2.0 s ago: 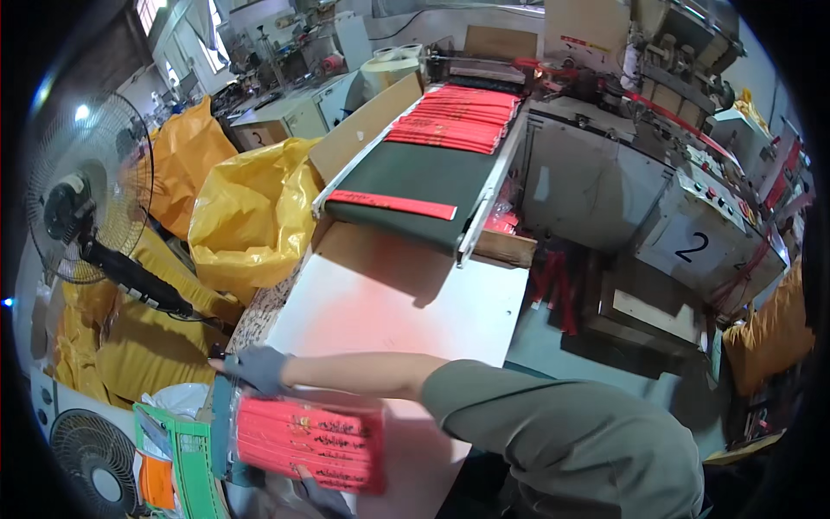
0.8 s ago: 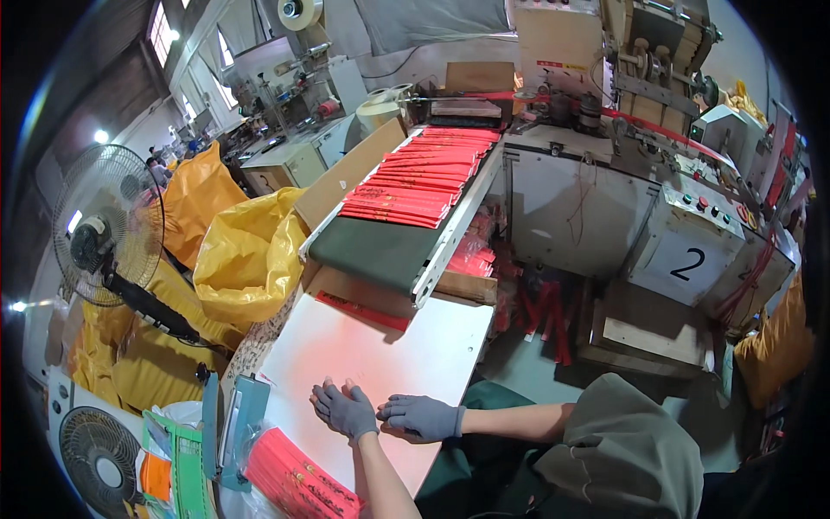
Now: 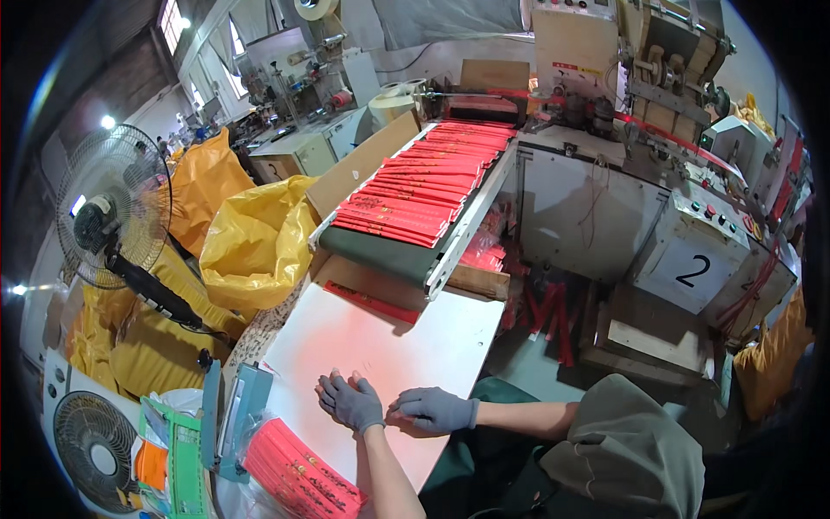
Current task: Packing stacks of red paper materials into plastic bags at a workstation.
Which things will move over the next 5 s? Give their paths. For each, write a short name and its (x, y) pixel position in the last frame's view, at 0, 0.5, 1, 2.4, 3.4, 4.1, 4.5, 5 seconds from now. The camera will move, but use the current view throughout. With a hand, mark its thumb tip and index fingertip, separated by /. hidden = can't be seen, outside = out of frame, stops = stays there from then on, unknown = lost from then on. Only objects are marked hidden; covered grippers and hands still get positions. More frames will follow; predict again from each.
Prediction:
stack of red paper sleeves: (425, 180) (413, 192) (411, 228) (375, 332) (348, 449) (433, 511) (430, 515) outside
left hand: (355, 376)/(333, 373) (346, 372)/(327, 370) (333, 369)/(315, 361) (356, 334)/(317, 333) (425, 480)/(365, 452) (412, 485)/(387, 466) outside outside
right hand: (407, 421)/(399, 414) (449, 172)/(452, 149) (473, 135)/(496, 118) (363, 279)/(381, 264) (399, 478)/(340, 386) (381, 483)/(373, 483) (375, 491)/(375, 492) (369, 507)/(367, 504)

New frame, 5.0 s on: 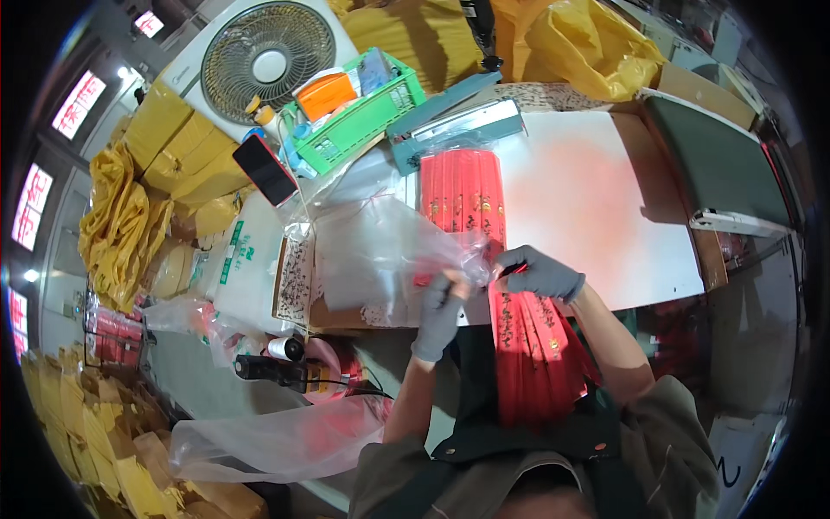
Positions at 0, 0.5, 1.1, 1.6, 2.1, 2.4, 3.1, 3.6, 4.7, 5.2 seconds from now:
bagged pack of red paper sleeves: (462, 205) (462, 205) (462, 205) (462, 205) (462, 205) (462, 205) (462, 205) (458, 340) (220, 471) hidden
stack of red paper sleeves: (534, 348) (543, 345) (571, 210) (579, 266) (509, 219) (492, 178) (472, 212) (467, 275) (216, 452) hidden
clear plastic bag: (399, 257) (517, 249) (562, 230) (577, 254) (504, 205) (489, 172) (470, 205) (462, 264) (204, 450) hidden
large translucent plastic sack: (279, 441) (279, 441) (279, 441) (279, 441) (279, 441) (279, 441) (279, 441) (279, 441) (277, 449) (296, 372)
left hand: (462, 279)/(465, 286) (527, 323)/(507, 323) (466, 187)/(464, 194) (545, 243)/(557, 220) (498, 178)/(499, 177) (463, 146)/(462, 140) (454, 180)/(438, 171) (433, 251)/(435, 243) (202, 478)/(188, 462) (200, 431)/(179, 406)
right hand: (501, 288)/(499, 285) (556, 291)/(548, 249) (660, 225)/(652, 216) (573, 237)/(578, 212) (484, 76)/(496, 48) (490, 90)/(499, 87) (500, 183)/(505, 158) (507, 252)/(478, 256) (252, 465)/(226, 424) (287, 385)/(276, 373)

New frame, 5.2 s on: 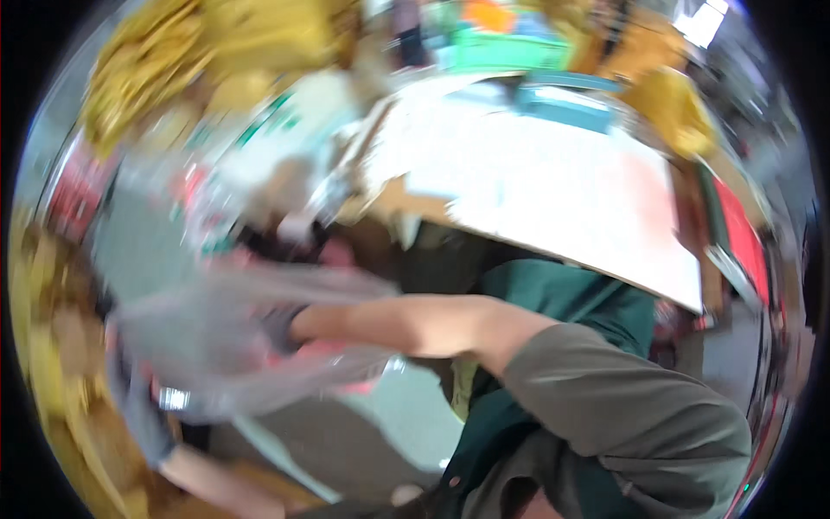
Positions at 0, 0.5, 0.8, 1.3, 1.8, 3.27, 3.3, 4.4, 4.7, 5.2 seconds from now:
stack of red paper sleeves: (739, 236) (739, 236) (739, 236) (739, 236) (632, 130) (584, 118) (581, 120) (527, 164) (552, 144) (530, 240)
large translucent plastic sack: (246, 340) hidden hidden hidden hidden hidden hidden (232, 394) stops
left hand: (138, 413)/(111, 381) (175, 247)/(128, 194) (380, 195)/(377, 146) (518, 95)/(526, 69) (516, 141)/(513, 112) (531, 151)/(511, 128) (530, 151)/(509, 128) (545, 221)/(531, 191) (536, 139)/(531, 132) (512, 232)/(498, 215)
right hand: (228, 376)/(215, 364) (304, 229)/(276, 205) (551, 100)/(547, 86) (644, 152)/(636, 147) (663, 144)/(671, 142) (571, 136)/(586, 121) (561, 138)/(575, 122) (554, 223)/(548, 172) (575, 180)/(568, 113) (510, 206)/(497, 207)

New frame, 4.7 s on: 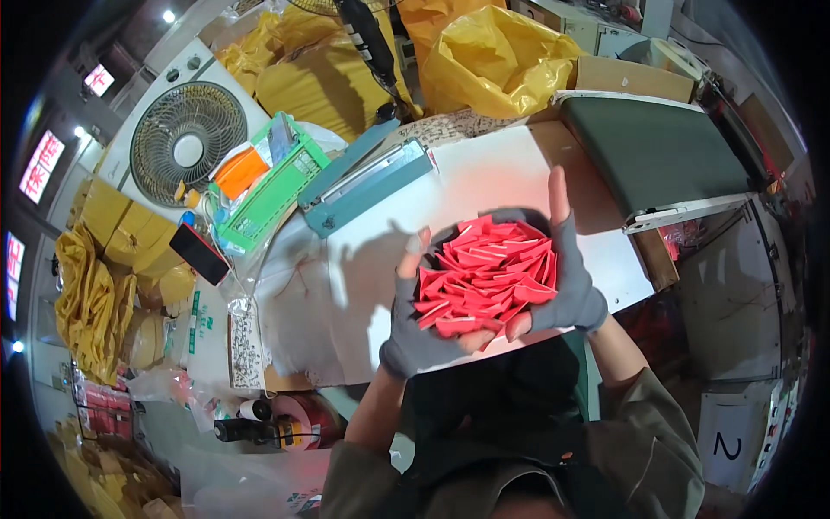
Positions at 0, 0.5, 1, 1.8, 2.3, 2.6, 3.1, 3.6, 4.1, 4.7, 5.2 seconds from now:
stack of red paper sleeves: (485, 278) (475, 383) (456, 385) (462, 382) (462, 389) (464, 378) (439, 322) (407, 322) (429, 262) (396, 232) (403, 270)
clear plastic bag: hidden hidden (302, 318) (304, 300) (322, 322) (370, 302) (438, 322) (407, 313) (425, 249) (395, 227) (401, 261)
left hand: (446, 295)/(473, 235) (473, 348)/(465, 316) (284, 327)/(278, 326) (281, 318)/(294, 322) (370, 310)/(374, 307) (450, 381)/(433, 376) (368, 328)/(368, 324) (377, 294)/(367, 283) (402, 237)/(404, 227) (371, 217)/(373, 208) (382, 263)/(375, 261)
right hand: (510, 342)/(529, 188) (461, 328)/(450, 326) (430, 325)/(423, 325) (425, 324)/(413, 317) (437, 324)/(420, 312) (467, 342)/(470, 301) (517, 313)/(505, 292) (422, 310)/(415, 262) (383, 131)/(395, 96) (387, 130)/(400, 126) (442, 183)/(438, 162)

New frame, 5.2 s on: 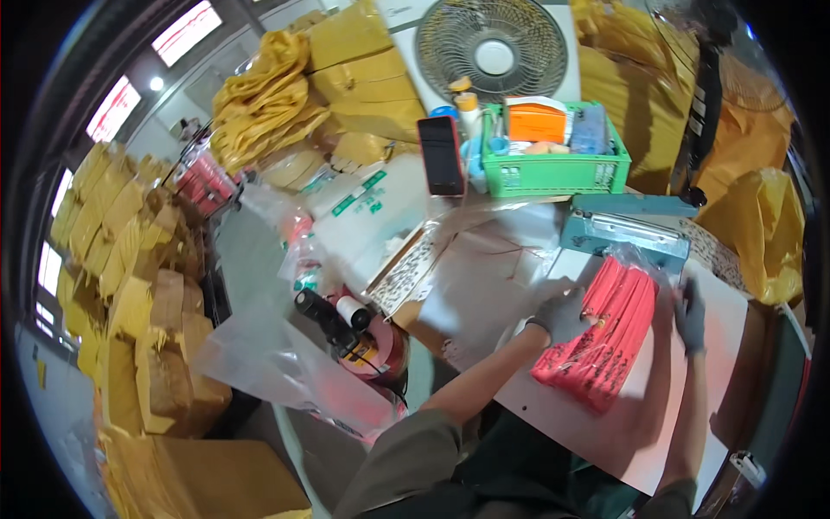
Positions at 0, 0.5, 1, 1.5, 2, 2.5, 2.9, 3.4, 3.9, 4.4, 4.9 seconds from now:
stack of red paper sleeves: (600, 333) (661, 354) stops
clear plastic bag: (604, 324) (645, 336) stops
stack of red paper sleeves: hidden hidden hidden hidden hidden hidden hidden hidden (762, 395) (754, 379) (720, 378)
right hand: (675, 292)/(685, 272) (654, 395)/(652, 395) (647, 405)/(646, 401) (648, 401)/(650, 397) (653, 395)/(651, 395) (648, 389)/(645, 392) (640, 388)/(638, 386) (765, 390)/(768, 378) unknown

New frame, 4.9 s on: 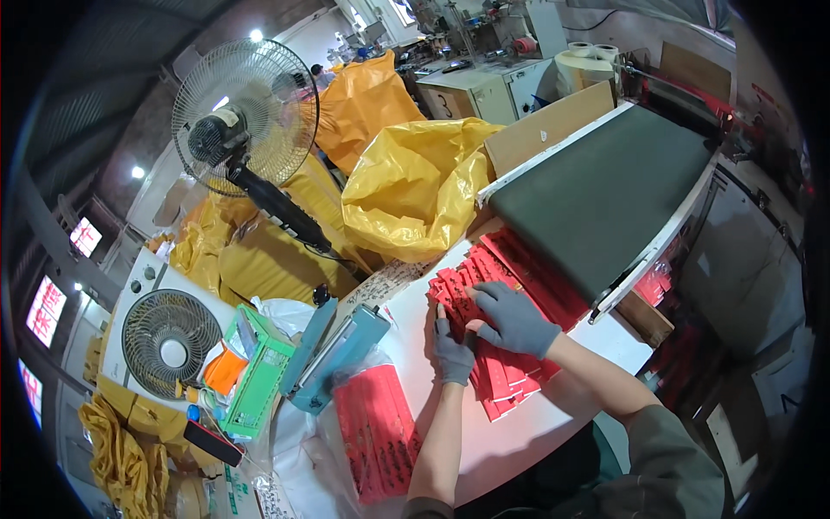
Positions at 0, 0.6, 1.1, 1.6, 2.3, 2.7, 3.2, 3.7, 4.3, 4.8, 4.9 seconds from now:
stack of red paper sleeves: (499, 324) (490, 409) (441, 477) outside outside outside outside (467, 518) outside outside outside
clear plastic bag: hidden hidden hidden hidden (319, 485) (316, 478) (334, 498) (441, 471) (365, 509) (371, 508) (346, 492)
left hand: (472, 322)/(439, 306) (473, 383)/(470, 368) (477, 491)/(460, 445) (485, 510)/(422, 448) (310, 492)/(309, 488) (306, 495)/(312, 496) (365, 488)/(366, 484) outside (265, 500)/(267, 500) (341, 514)/(319, 507) (352, 494)/(329, 470)
right hand: (472, 317)/(478, 284) (489, 382)/(498, 338) (491, 505)/(488, 409) (463, 518)/(453, 439) (426, 495)/(419, 494) (424, 494)/(411, 490) (431, 492)/(425, 487) outside/(479, 478) (500, 445)/(489, 455) (400, 470)/(373, 453) (327, 447)/(336, 429)

